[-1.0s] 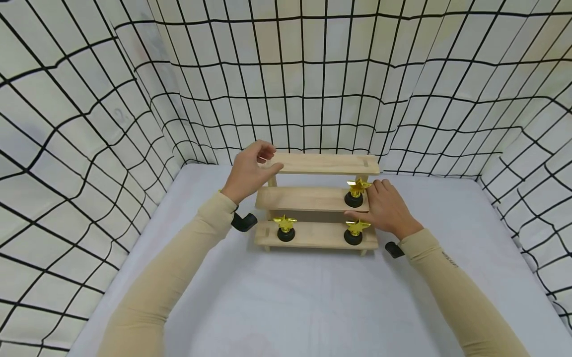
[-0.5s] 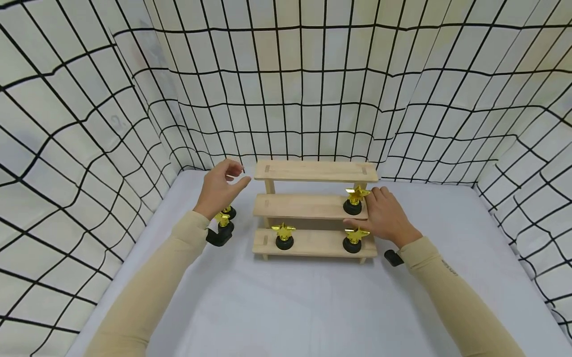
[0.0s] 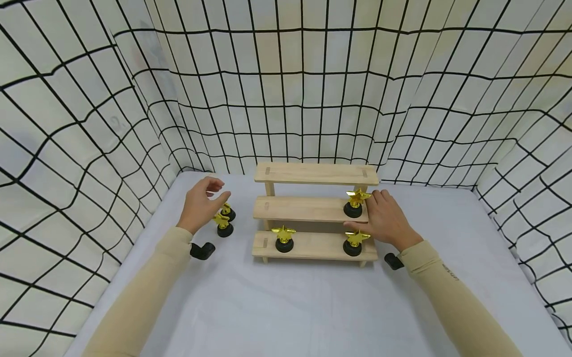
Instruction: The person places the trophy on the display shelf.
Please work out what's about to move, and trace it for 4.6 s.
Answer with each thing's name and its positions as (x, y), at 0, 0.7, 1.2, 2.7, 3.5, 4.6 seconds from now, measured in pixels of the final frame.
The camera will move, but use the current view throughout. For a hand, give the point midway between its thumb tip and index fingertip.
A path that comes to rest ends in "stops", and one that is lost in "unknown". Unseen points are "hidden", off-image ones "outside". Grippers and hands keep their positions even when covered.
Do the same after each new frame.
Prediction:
gold star trophy with black base: (223, 225) (223, 225) (224, 225) (223, 227) (218, 226) (211, 214)
left hand: (216, 189) (208, 205) (212, 214) (217, 227) (212, 225) (206, 213)

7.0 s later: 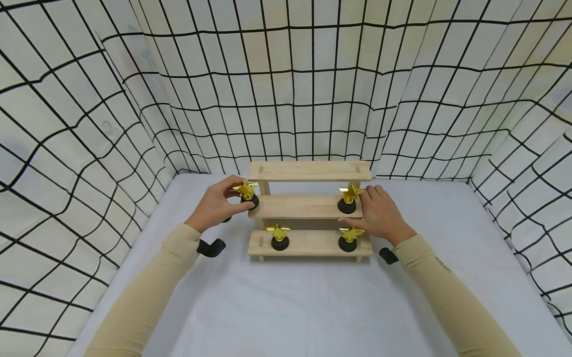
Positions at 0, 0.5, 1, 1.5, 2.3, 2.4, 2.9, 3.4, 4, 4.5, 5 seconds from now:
gold star trophy with black base: (248, 194) (259, 194) (265, 196) (270, 199) stops
left hand: (242, 196) (253, 195) (259, 196) (263, 199) (253, 198) (248, 197) (228, 193) (213, 195) (210, 201) (211, 205) (215, 208)

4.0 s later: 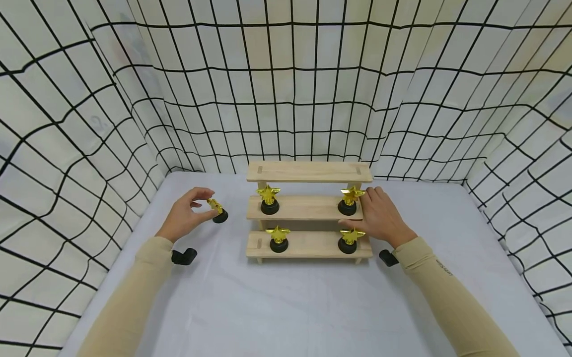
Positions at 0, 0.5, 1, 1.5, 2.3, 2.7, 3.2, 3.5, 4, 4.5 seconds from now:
gold star trophy with black base: (218, 210) (218, 209) (219, 209) (219, 210) (218, 209) (214, 208) (211, 200) (211, 192) (214, 184) (226, 176)
left hand: (206, 202) (206, 205) (211, 208) (213, 211) (211, 211) (209, 210) (204, 200) (204, 192) (206, 184) (217, 175)

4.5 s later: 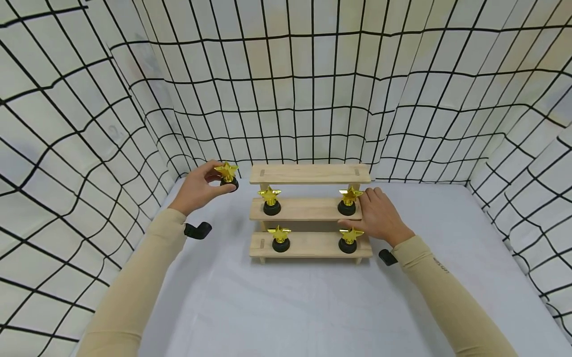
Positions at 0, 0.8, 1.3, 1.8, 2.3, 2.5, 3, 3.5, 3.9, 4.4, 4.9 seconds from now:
gold star trophy with black base: (228, 176) (244, 159) (259, 155) (275, 154) (290, 152) (295, 153) (302, 156) (307, 159) (307, 161) (311, 161) (311, 164)
left hand: (222, 177) (238, 162) (253, 155) (270, 155) (285, 155) (289, 156) (297, 157) (301, 159) (301, 161) stops

